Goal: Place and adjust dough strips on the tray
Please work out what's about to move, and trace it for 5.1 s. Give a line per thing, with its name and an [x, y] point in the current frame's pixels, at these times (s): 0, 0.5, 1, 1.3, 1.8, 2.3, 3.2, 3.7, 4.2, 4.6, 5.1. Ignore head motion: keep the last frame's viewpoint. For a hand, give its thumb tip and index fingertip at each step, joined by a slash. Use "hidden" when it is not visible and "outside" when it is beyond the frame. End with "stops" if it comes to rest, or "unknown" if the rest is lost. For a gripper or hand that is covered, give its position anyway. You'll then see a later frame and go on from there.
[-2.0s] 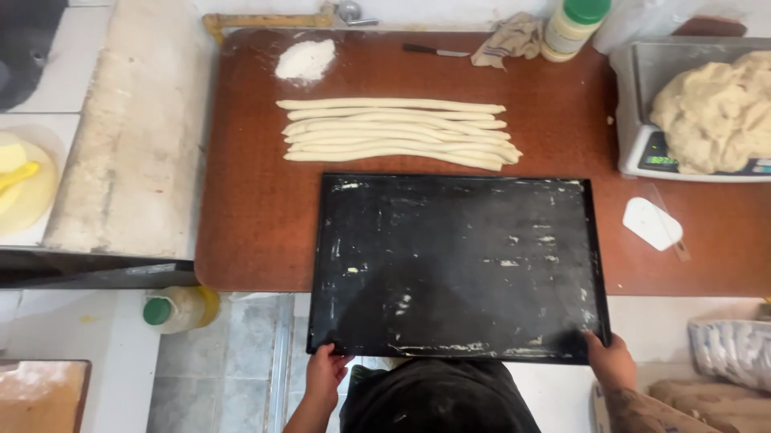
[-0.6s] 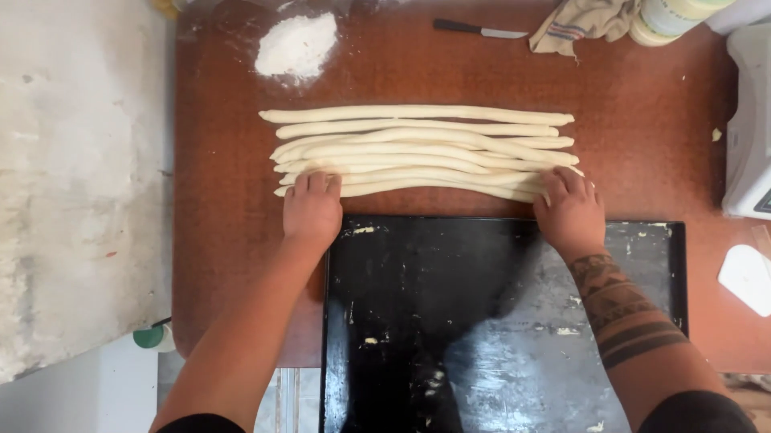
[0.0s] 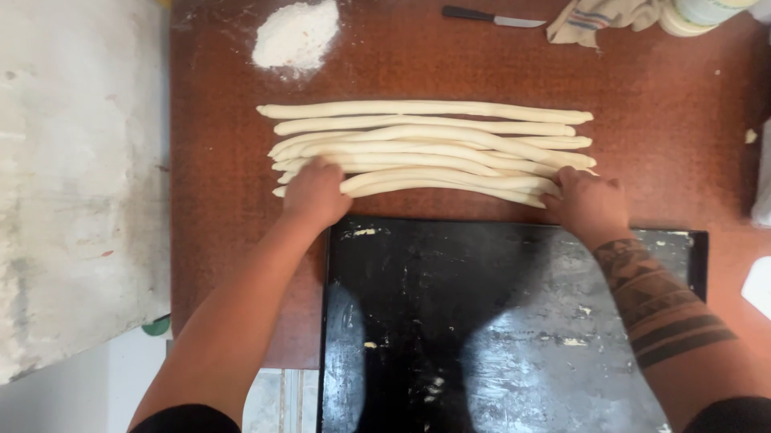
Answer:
long dough strip: [434, 174] [471, 220] [458, 245] [477, 241] [472, 231] [477, 228] [453, 227] [454, 223] [453, 221] [445, 220] [454, 224]
left hand: [345, 195]/[337, 184] [354, 214]/[339, 217] [350, 250]/[356, 237] [351, 248]/[354, 235] [352, 235]/[351, 224] [350, 231]/[346, 220] [472, 237]/[483, 224] [473, 229]/[480, 216] [471, 226]/[479, 220] [510, 265]/[521, 229] [501, 271]/[507, 228]
right hand: [544, 198]/[564, 185] [600, 216]/[624, 207] [578, 268]/[573, 249] [478, 255]/[474, 235] [488, 241]/[484, 223] [490, 237]/[484, 221] [581, 245]/[588, 236] [587, 250]/[602, 229] [583, 239]/[589, 223] [595, 243]/[591, 216] [550, 251]/[595, 220]

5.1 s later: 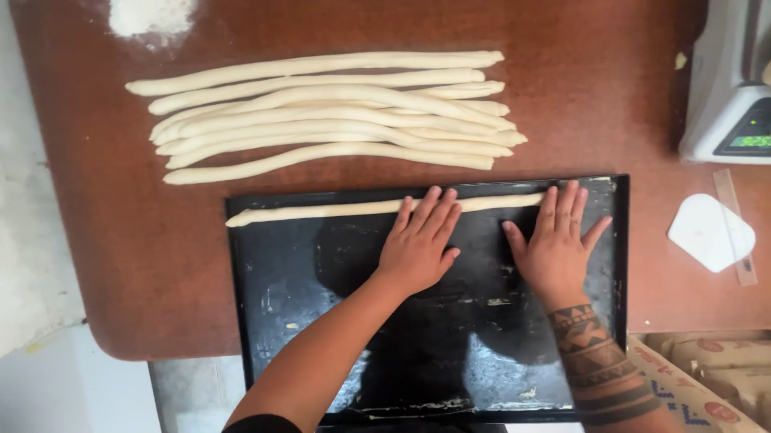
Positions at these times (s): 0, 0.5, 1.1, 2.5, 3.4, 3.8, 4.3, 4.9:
long dough strip: [400, 207] [445, 204] [450, 207] [426, 198] stops
long dough strip: [329, 149] [329, 149] [329, 149] [392, 202] [442, 239] [431, 235] [432, 231] [429, 228]
left hand: [457, 250]/[459, 205] [377, 247]/[370, 206] [294, 222]/[292, 211] [257, 234]/[249, 225] [304, 251]/[304, 236] [292, 243]/[288, 231] [293, 244]/[289, 227] [369, 241]/[368, 212]
right hand: [507, 226]/[554, 188] [429, 245]/[461, 196] [431, 224]/[438, 198] [577, 209]/[603, 231] [378, 255]/[367, 229] [383, 234]/[373, 222] [467, 236]/[468, 218] [507, 234]/[512, 208]

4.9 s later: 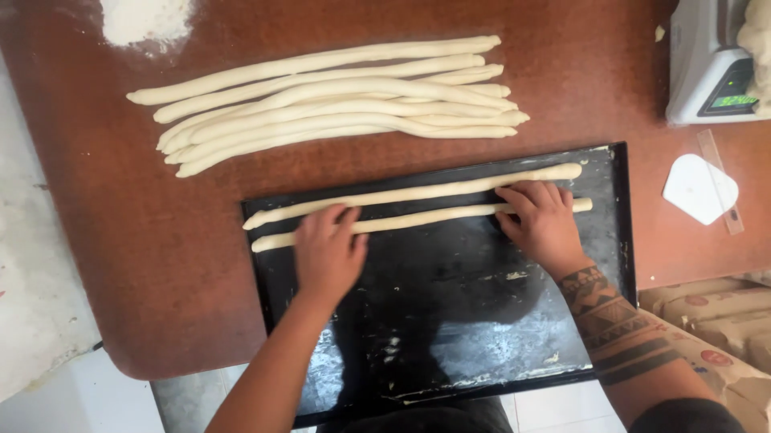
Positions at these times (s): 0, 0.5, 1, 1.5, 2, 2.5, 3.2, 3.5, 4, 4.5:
long dough strip: [422, 218] [412, 209] [421, 206] [449, 198] [447, 198] [437, 205] [419, 211] [416, 208] [419, 210] [439, 206]
left hand: [362, 239]/[358, 210] [447, 228]/[448, 184] [394, 223]/[365, 184] [355, 227]/[328, 190] [341, 238]/[316, 202] [350, 237]/[331, 203] [443, 209]/[448, 199] [437, 205]/[443, 191] [476, 242]/[479, 201] [461, 243]/[462, 202]
right hand: [497, 216]/[499, 190] [442, 217]/[457, 169] [403, 222]/[422, 175] [368, 228]/[385, 181] [361, 253]/[372, 204] [473, 238]/[503, 201] [560, 202]/[562, 185] [550, 194]/[549, 178] [512, 220]/[539, 179] [460, 237]/[477, 193]

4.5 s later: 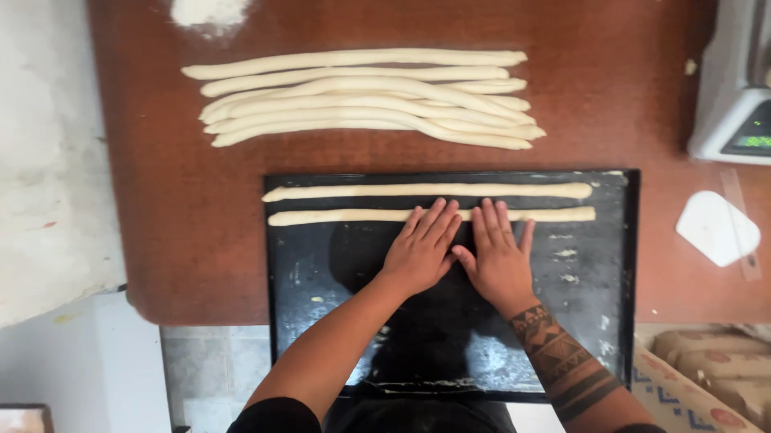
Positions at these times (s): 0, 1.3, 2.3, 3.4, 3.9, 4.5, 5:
long dough strip: [431, 215] [422, 212] [405, 221] stops
long dough strip: [371, 125] [371, 125] [370, 130] [400, 272] [417, 263] [397, 251] [386, 252]
left hand: [454, 256]/[459, 216] [311, 225]/[307, 215] [276, 149]/[259, 133] [284, 274]/[285, 283] [303, 269]/[307, 257] [305, 253]/[303, 244] [303, 251]/[304, 242]
right hand: [453, 249]/[475, 209] [370, 221]/[365, 204] [524, 166]/[538, 166] [602, 256]/[617, 283] [472, 276]/[471, 252] [422, 252]/[415, 238] [398, 244]/[389, 237]

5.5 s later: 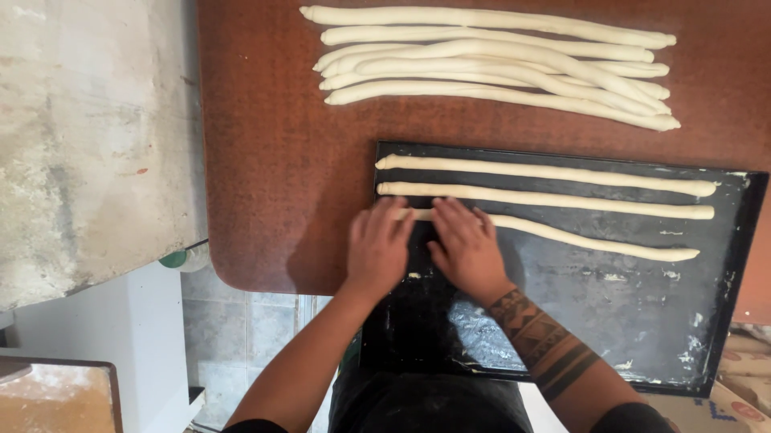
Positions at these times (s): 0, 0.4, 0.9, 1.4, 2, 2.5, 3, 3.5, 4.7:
long dough strip: [537, 229] [529, 226] [485, 218] [495, 219] [496, 219] [497, 214] [522, 217] [560, 234] [560, 234]
long dough strip: [506, 49] [506, 49] [506, 49] [506, 49] [506, 49] [506, 49] [506, 49] [506, 49] [531, 69]
left hand: [404, 232]/[415, 213] [417, 240]/[419, 211] [506, 230]/[518, 220] [505, 228]/[515, 212] [512, 222]/[519, 214] [555, 263]/[577, 228] [519, 250]/[531, 211] [354, 135]/[346, 109] [398, 103]/[385, 91]
right hand: [431, 242]/[430, 211] [516, 254]/[517, 231] [601, 264]/[613, 244] [616, 243]/[622, 232] [628, 237]/[626, 230] [598, 248]/[616, 219] [519, 255]/[538, 217] [602, 147]/[625, 138] [600, 128]/[614, 98]

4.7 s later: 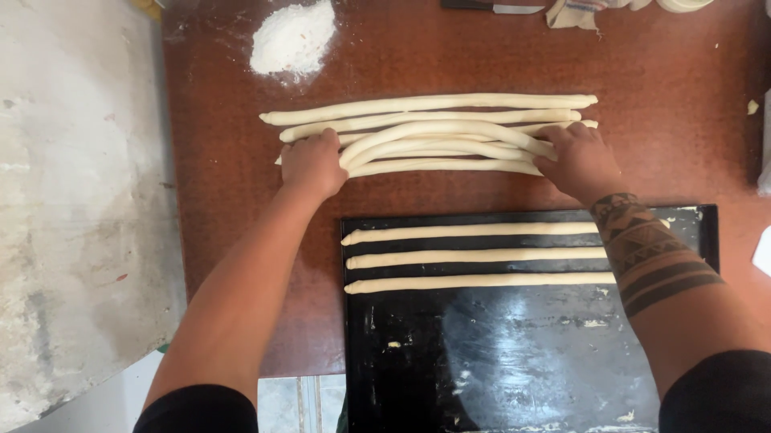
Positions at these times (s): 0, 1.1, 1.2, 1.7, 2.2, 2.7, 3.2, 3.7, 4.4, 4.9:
long dough strip: [441, 126] [453, 132] [457, 149] [510, 332] [516, 311] [501, 299] [486, 291] [485, 289] [491, 290] [475, 295]
left hand: [342, 165]/[330, 156] [338, 116]/[333, 100] [303, 105]/[311, 97] [356, 319]/[342, 311] [363, 307]/[367, 294] [363, 303]/[364, 290] [359, 296]/[361, 286] [351, 296]/[348, 287] [393, 314]/[390, 281] [396, 305]/[398, 288]
right hand: [535, 164]/[543, 136] [530, 136]/[517, 114] [542, 134]/[541, 125] [645, 296]/[647, 279] [552, 310]/[551, 287] [488, 290]/[485, 281] [481, 288]/[476, 279] [459, 283]/[452, 274] [400, 311]/[391, 282] [595, 320]/[613, 298]

